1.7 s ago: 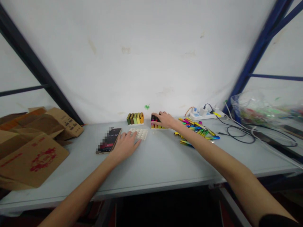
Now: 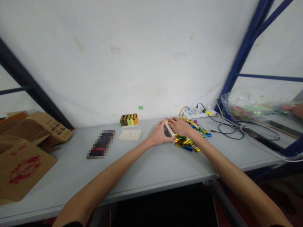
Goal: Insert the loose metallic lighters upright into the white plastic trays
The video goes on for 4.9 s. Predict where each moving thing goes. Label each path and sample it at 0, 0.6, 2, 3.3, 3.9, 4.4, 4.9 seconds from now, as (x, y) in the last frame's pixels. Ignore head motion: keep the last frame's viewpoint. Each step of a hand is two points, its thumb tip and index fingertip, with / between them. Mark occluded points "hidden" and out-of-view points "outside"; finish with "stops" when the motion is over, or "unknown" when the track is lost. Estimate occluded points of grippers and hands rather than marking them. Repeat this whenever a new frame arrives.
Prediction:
left hand: (175, 139)/(168, 117) (176, 139)/(168, 119) (175, 139)/(168, 121) (171, 140)/(165, 120) (171, 140)/(165, 122) stops
right hand: (170, 126)/(167, 125) (174, 123)/(170, 123) (186, 120)/(181, 122) (177, 131)/(172, 126) (178, 127)/(174, 123) (167, 132)/(162, 129) (174, 125)/(170, 123)

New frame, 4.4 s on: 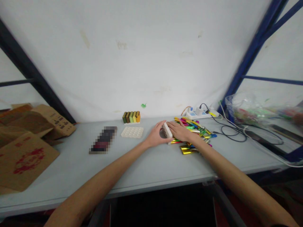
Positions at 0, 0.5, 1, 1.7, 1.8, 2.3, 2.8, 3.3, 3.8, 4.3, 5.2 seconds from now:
white plastic tray: (133, 132) (133, 132) (133, 132) (133, 132) (133, 132) (133, 132) (131, 131) (149, 137) (157, 135) (156, 137) (156, 138)
white plastic tray: (167, 131) (167, 131) (166, 132) (165, 133) (162, 134) (150, 122) (149, 125) stops
gold metallic lighter: hidden hidden hidden hidden hidden hidden hidden hidden hidden (171, 135) (177, 127)
left hand: (173, 140)/(167, 121) (173, 140)/(168, 121) (172, 140)/(169, 122) (170, 141)/(168, 124) (167, 141)/(166, 125) (158, 129)/(151, 120) (153, 130)/(149, 123) (146, 146)/(149, 138) (154, 141)/(157, 136) (156, 145)/(156, 132) (157, 145)/(156, 131)
right hand: (169, 131)/(164, 128) (176, 124)/(172, 122) (172, 130)/(168, 128) (166, 136)/(163, 133) (165, 136)/(163, 135) (163, 138)/(162, 134) (169, 134)/(167, 131) (172, 141)/(171, 138) (175, 134)/(176, 136) (173, 137)/(175, 136) (174, 128)/(174, 126)

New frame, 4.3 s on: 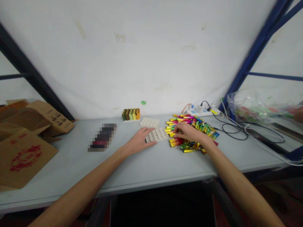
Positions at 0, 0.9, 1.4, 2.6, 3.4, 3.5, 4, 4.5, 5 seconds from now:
gold metallic lighter: (171, 133) (177, 124) (166, 130) (151, 124) (160, 125) (160, 125) (154, 127) (151, 129) (148, 129)
left hand: (156, 142)/(156, 130) (157, 142)/(156, 128) (154, 145)/(150, 131) stops
right hand: (173, 135)/(175, 134) (175, 126)/(174, 124) (163, 128)/(166, 130) (149, 127)/(151, 124) (158, 120)/(161, 127) (158, 121)/(161, 127) (150, 123)/(153, 129) (147, 131)/(152, 132) (146, 132)/(149, 131)

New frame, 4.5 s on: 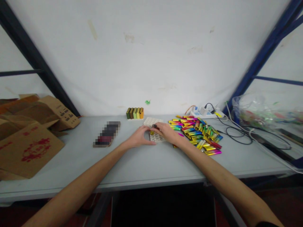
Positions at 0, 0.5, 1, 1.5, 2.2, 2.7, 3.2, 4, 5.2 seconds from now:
pink and gold metallic lighter: hidden hidden hidden (173, 123) (169, 124) (170, 125) (164, 126) (154, 128) (152, 128)
right hand: (151, 130)/(155, 132) (150, 131)/(152, 131) (175, 132)/(177, 131) (172, 124)/(172, 123) (166, 118)/(164, 127) (162, 122)/(170, 129) (163, 121)/(160, 127) (153, 128)/(153, 127) (173, 127)/(174, 126)

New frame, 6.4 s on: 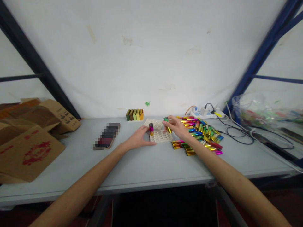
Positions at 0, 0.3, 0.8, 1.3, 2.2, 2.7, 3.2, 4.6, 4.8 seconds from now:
green and gold metallic lighter: (168, 125) (169, 122) (169, 126) (165, 127) (153, 132) stops
blue and gold metallic lighter: hidden hidden hidden hidden hidden (175, 124) (171, 118) (168, 126) (167, 125)
right hand: (163, 123)/(166, 123) (166, 117)/(166, 122) (166, 120)/(170, 129) (163, 119)/(159, 125) (152, 132)/(154, 130) (174, 126)/(174, 125) (170, 119)/(169, 117) (166, 121)/(168, 130) (166, 119)/(166, 129)

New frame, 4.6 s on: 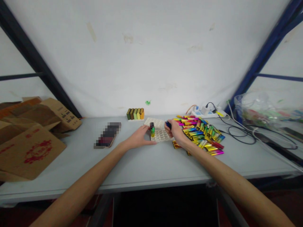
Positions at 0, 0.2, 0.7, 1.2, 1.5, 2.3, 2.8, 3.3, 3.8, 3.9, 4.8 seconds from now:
blue and gold metallic lighter: (169, 125) (168, 125) (160, 131) (154, 134) stops
magenta and gold metallic lighter: hidden hidden (175, 121) (175, 121) (175, 121) (172, 117) (169, 121) (168, 120) (167, 126) (167, 126) (156, 134)
right hand: (167, 120)/(169, 129) (167, 118)/(167, 128) (157, 127)/(161, 133) (152, 135)/(155, 134) (155, 131)/(159, 133) (173, 120)/(171, 118) (167, 117)/(169, 122) (165, 117)/(163, 121) (165, 122)/(169, 130) (165, 121)/(168, 129) (156, 131)/(156, 134)

